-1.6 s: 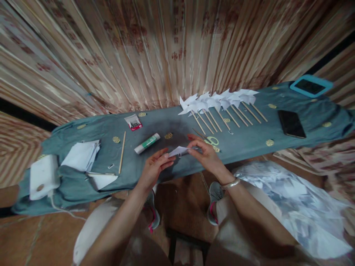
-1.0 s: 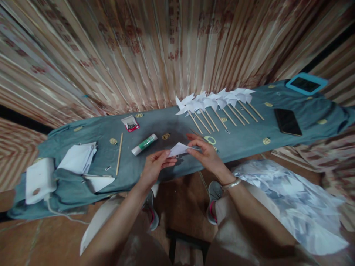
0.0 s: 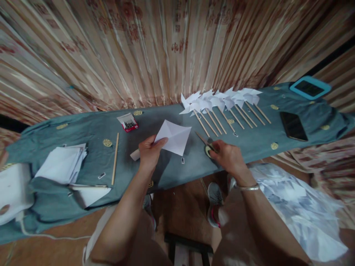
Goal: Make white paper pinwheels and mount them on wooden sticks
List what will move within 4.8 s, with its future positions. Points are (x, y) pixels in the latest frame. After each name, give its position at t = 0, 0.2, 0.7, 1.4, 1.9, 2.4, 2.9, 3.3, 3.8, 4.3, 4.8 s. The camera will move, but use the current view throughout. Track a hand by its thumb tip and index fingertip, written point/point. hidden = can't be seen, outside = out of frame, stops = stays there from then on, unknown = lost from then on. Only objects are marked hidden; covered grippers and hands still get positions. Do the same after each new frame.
white paper square: (173, 137) (168, 130) (167, 127) (172, 129) (172, 129) (172, 130) (174, 132) (173, 132) (174, 133) stops
scissors with light green handles: (207, 145) (200, 146) (188, 159) stops
left hand: (168, 139)/(165, 138) (163, 132)/(161, 134) (162, 130)/(160, 133) (165, 131)/(163, 136) (165, 132)/(163, 138) (165, 132)/(163, 137) (166, 133)/(165, 137) (167, 134)/(165, 139) (168, 135)/(166, 141) stops
right hand: (211, 150)/(211, 146) (203, 153)/(203, 148) (189, 170)/(181, 164) (187, 170)/(180, 163) (187, 169)/(180, 163) (186, 170)/(180, 164) (185, 169)/(180, 164) stops

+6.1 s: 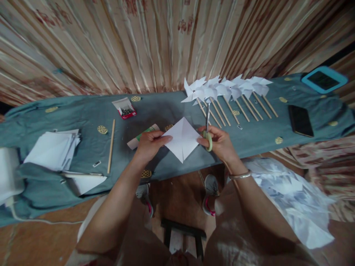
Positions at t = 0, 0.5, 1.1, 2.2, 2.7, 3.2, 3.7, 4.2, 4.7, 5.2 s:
white paper square: (183, 140) (185, 121) (168, 119) (174, 123) (174, 123) (174, 123) (173, 124) (174, 125) stops
scissors with light green handles: (207, 129) (209, 127) (196, 137) (194, 153) stops
left hand: (172, 138)/(170, 140) (177, 136)/(173, 129) (171, 130)/(167, 131) (174, 133)/(169, 134) (174, 134)/(169, 134) (174, 134)/(169, 133) (172, 135)/(169, 135) (174, 135)/(170, 135) stops
right hand: (196, 140)/(199, 132) (197, 131)/(201, 127) (187, 142)/(186, 140) (190, 163)/(189, 161) (190, 164)/(188, 160) stops

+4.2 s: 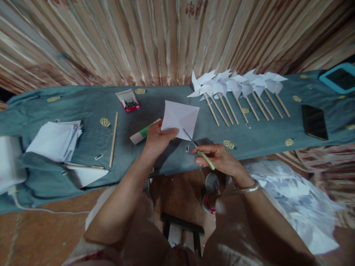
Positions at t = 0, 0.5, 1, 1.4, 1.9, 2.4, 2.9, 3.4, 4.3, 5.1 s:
white paper square: (180, 120) (180, 120) (181, 122) (182, 122) (183, 123) (183, 122) (182, 122) (182, 122) (188, 130) (180, 124)
scissors with light green handles: (198, 149) (198, 149) (197, 149) (198, 149) (198, 148) (198, 149) (197, 149) (197, 149) (223, 125) (202, 129)
left hand: (179, 131)/(175, 130) (179, 132)/(174, 130) (180, 132)/(175, 132) (180, 132)/(175, 133) (181, 133)/(176, 134) (181, 133)/(176, 134) (180, 133)/(175, 134) (180, 133)/(175, 134) (182, 141)/(180, 132) (170, 121)/(168, 117)
right hand: (193, 165)/(192, 157) (193, 163)/(192, 158) (193, 163)/(191, 156) (193, 163)/(191, 155) (193, 162)/(190, 155) (192, 162)/(190, 154) (192, 161)/(190, 154) (191, 161)/(190, 154) (214, 131)/(211, 127) (190, 138)/(194, 132)

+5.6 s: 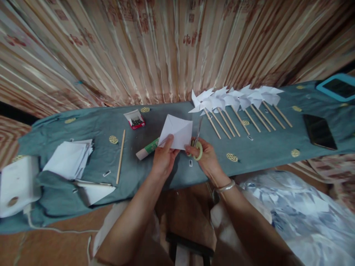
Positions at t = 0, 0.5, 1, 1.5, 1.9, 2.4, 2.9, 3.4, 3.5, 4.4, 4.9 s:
white paper square: (176, 132) (165, 126) (169, 128) (169, 128) (170, 129) (168, 129) (171, 131) stops
scissors with light green handles: (197, 141) (190, 164) (189, 163) (189, 163) (189, 163) (188, 162) stops
left hand: (176, 135)/(174, 135) (163, 127)/(161, 128) (167, 128)/(166, 130) (167, 128)/(166, 131) (167, 129)/(166, 131) (166, 129)/(164, 130) (169, 131)/(167, 135) stops
right hand: (184, 147)/(188, 145) (186, 173)/(184, 171) (185, 172)/(184, 171) (185, 171)/(184, 170) (185, 173)/(184, 171) (183, 174)/(184, 170) (183, 174)/(183, 170) (182, 173)/(183, 169) stops

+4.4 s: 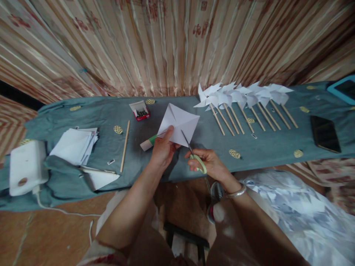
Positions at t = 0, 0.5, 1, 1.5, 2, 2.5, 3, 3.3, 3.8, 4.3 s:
white paper square: (179, 125) (178, 124) (179, 125) (178, 125) (176, 124) (187, 136) (199, 149) (200, 151) (204, 150) (202, 130)
scissors with light green handles: (192, 154) (192, 152) (192, 153) (191, 153) (193, 156) (228, 139) (228, 141) (228, 141) (235, 141) (229, 137)
left hand: (176, 123)/(174, 129) (176, 125)/(175, 128) (176, 125)/(175, 129) (176, 125)/(175, 129) (173, 125)/(171, 125) (185, 135)/(182, 133) (197, 149)/(192, 147) (196, 153)/(192, 151) (189, 151)/(186, 153) (206, 155)/(197, 139)
right hand: (186, 165)/(187, 160) (185, 165)/(187, 159) (185, 164)/(187, 159) (184, 164)/(186, 160) (187, 167)/(187, 165) (214, 146)/(215, 141) (213, 151)/(217, 143) (214, 150)/(217, 144) (219, 148)/(222, 142) (215, 137)/(219, 135)

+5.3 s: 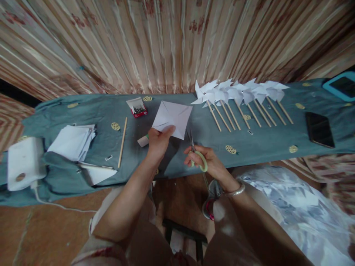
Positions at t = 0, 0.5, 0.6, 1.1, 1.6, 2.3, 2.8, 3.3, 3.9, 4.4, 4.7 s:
white paper square: (172, 120) (175, 121) (176, 122) (176, 122) (176, 122) (179, 123) (180, 125) stops
right hand: (188, 154)/(187, 156) (186, 160)/(186, 163) stops

